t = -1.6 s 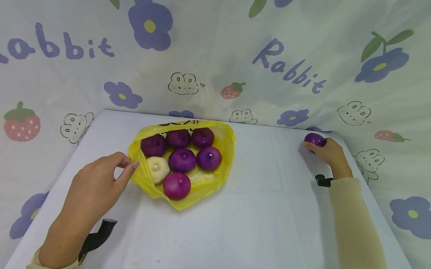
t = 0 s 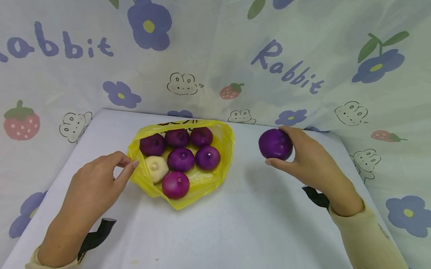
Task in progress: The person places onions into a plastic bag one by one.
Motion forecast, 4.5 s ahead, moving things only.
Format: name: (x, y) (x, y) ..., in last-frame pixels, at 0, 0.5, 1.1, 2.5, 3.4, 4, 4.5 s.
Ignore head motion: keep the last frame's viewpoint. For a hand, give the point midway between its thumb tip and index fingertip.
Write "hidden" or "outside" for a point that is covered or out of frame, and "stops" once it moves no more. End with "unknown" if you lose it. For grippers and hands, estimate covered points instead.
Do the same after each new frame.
purple onion: (275, 145) (253, 153) (240, 158) (208, 165) (200, 174) (199, 177) (200, 179)
right hand: (267, 146) (246, 156) (232, 161) (200, 168) (192, 176) (191, 179) (192, 180)

